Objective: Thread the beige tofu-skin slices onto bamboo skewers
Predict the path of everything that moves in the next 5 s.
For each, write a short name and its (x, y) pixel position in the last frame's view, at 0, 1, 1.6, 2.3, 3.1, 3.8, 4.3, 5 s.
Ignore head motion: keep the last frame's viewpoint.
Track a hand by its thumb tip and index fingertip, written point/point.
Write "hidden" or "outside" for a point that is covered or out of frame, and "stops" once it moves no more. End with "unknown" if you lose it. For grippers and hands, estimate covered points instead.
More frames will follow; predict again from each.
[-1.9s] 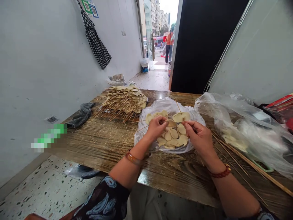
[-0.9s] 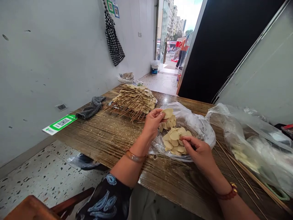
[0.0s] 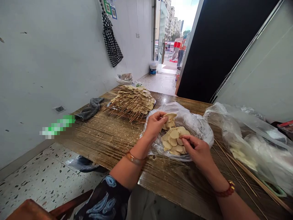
bamboo skewer with tofu-skin slices: (178, 134) (176, 135) (177, 134) (180, 132) (177, 133) (181, 132) (190, 127) (189, 127)
beige tofu-skin slice: (170, 117) (170, 117) (170, 118) (176, 121) (173, 119) (178, 122) (188, 119) (188, 118)
left hand: (169, 117)/(167, 117) (168, 116)/(165, 117) (169, 117)/(166, 117) (175, 120)/(172, 120) (175, 119)/(175, 121) (181, 123)/(180, 125) (174, 126)/(173, 128) (176, 128)/(175, 126)
right hand: (183, 140)/(179, 139) (182, 141)/(178, 140) (182, 140)/(178, 140) (184, 139)/(180, 138) (182, 140)/(179, 139) (184, 138)/(182, 140) (193, 133)/(190, 136) (193, 133)/(190, 136)

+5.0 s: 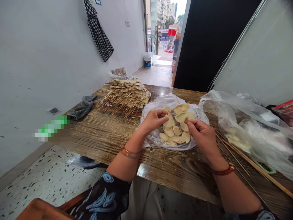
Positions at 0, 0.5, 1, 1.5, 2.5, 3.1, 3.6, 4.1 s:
bamboo skewer with tofu-skin slices: (183, 117) (181, 120) (171, 127) (171, 127) (171, 127) (171, 127) (171, 127) (173, 126)
beige tofu-skin slice: (182, 109) (178, 111) (167, 119) (168, 119) (167, 119) stops
beige tofu-skin slice: (169, 120) (161, 109) (155, 105) (156, 106) (158, 107) (159, 109) (160, 108) (165, 110)
left hand: (170, 119)/(170, 117) (163, 110)/(160, 108) (156, 104)/(154, 105) (157, 105)/(155, 105) (157, 106)/(156, 106) (158, 107)/(156, 108) (160, 107)/(157, 108) (165, 110)/(162, 112)
right hand: (188, 123)/(185, 126) (185, 125)/(183, 128) (176, 133)/(174, 136) (176, 132)/(175, 135) (176, 132)/(174, 135) stops

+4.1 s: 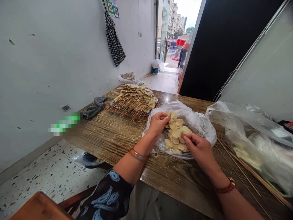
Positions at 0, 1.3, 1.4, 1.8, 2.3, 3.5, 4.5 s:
bamboo skewer with tofu-skin slices: (179, 133) (177, 131) (177, 132) (177, 132) (189, 122) (190, 122) (194, 121)
beige tofu-skin slice: (176, 124) (174, 123) (175, 124) (175, 124) (188, 115) (188, 115) (193, 113)
beige tofu-skin slice: (173, 116) (172, 116) (172, 116) (172, 116) (187, 107) (185, 107) (191, 106)
left hand: (173, 116)/(169, 118) (175, 115)/(176, 117) (177, 116)/(178, 117) (176, 116)/(177, 117) (178, 117)/(177, 117) (172, 114)/(168, 114) (186, 136)/(189, 134)
right hand: (184, 137)/(181, 140) (181, 136)/(179, 140) (182, 136)/(179, 140) (182, 136)/(179, 140) (195, 131)/(190, 130) (196, 130)/(192, 130) (201, 128)/(196, 127)

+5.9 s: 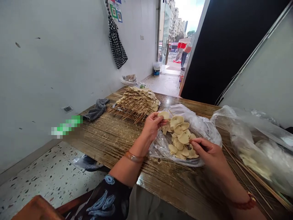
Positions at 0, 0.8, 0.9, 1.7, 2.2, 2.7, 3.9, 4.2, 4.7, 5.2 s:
bamboo skewer with tofu-skin slices: (184, 136) (178, 139) (178, 139) (179, 138) (179, 138) (179, 138) (178, 138) (180, 137) (179, 137) (178, 135)
beige tofu-skin slice: (181, 128) (175, 132) (176, 132) (176, 132) (177, 131) (176, 131) (177, 131) (177, 130) (178, 130) (175, 128)
beige tofu-skin slice: (177, 122) (171, 126) (171, 126) (172, 125) (172, 125) (171, 126) (172, 125) (173, 124) (173, 123) (171, 122)
left hand: (165, 116)/(162, 115) (161, 114)/(158, 114) (162, 114)/(158, 114) (163, 114)/(160, 114) (165, 115)/(161, 115) (161, 114)/(160, 115) (167, 116)/(165, 117) (170, 118)/(167, 119) (171, 118)/(170, 120) (169, 117)/(167, 118)
right hand: (192, 143)/(188, 143) (187, 147)/(183, 146) (186, 146)/(183, 146) stops

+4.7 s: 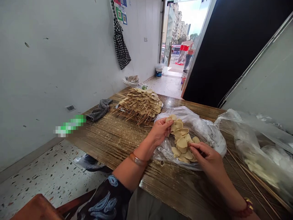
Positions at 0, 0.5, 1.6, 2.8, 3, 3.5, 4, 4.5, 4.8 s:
beige tofu-skin slice: (181, 133) (179, 131) (182, 127) (178, 129) (177, 131) (180, 129) (180, 130) (182, 128) (182, 127)
beige tofu-skin slice: (177, 125) (175, 124) (179, 119) (174, 123) (174, 125) (177, 121) stops
beige tofu-skin slice: (171, 119) (169, 117) (175, 111) (169, 116) (169, 117) (172, 115) stops
left hand: (176, 120)/(174, 122) (173, 118)/(171, 120) (188, 131)/(187, 132) (171, 116)/(170, 117) (170, 117)/(167, 120) (178, 122)/(178, 123) (181, 125)/(179, 126) (186, 132)/(181, 125) (185, 130)/(182, 127)

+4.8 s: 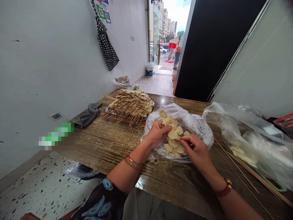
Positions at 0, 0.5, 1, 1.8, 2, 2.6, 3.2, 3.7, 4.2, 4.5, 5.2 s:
bamboo skewer with tofu-skin slices: (174, 131) (176, 128) (173, 132) (175, 130) (184, 119) (195, 119) (168, 116) (146, 105) hidden hidden hidden
beige tofu-skin slice: (172, 125) (174, 123) (171, 127) (173, 124) (183, 117) (194, 117) (168, 116) hidden hidden hidden hidden
beige tofu-skin slice: (168, 119) (171, 116) (167, 122) (169, 118) (182, 109) (195, 108) (174, 110) hidden hidden hidden hidden
beige tofu-skin slice: (163, 114) (167, 109) (160, 117) (164, 113) (179, 102) (198, 99) (180, 104) hidden hidden hidden hidden
left hand: (174, 127)/(172, 124) (159, 114)/(162, 115) (165, 117)/(165, 118) (162, 115)/(164, 117) (167, 120)/(169, 123) (198, 149)/(192, 149) (159, 135)/(156, 140) (147, 129)/(146, 132) (159, 129)/(158, 130) (172, 124)/(169, 124) (180, 124)/(180, 125)
right hand: (182, 141)/(180, 142) (185, 139)/(182, 139) (184, 141)/(181, 141) (184, 139)/(182, 139) (189, 134)/(188, 133) (189, 135)/(187, 135) (191, 133)/(186, 132) (193, 132)/(188, 130) (209, 128)/(203, 125) (215, 131)/(210, 129) (213, 136)/(212, 139)

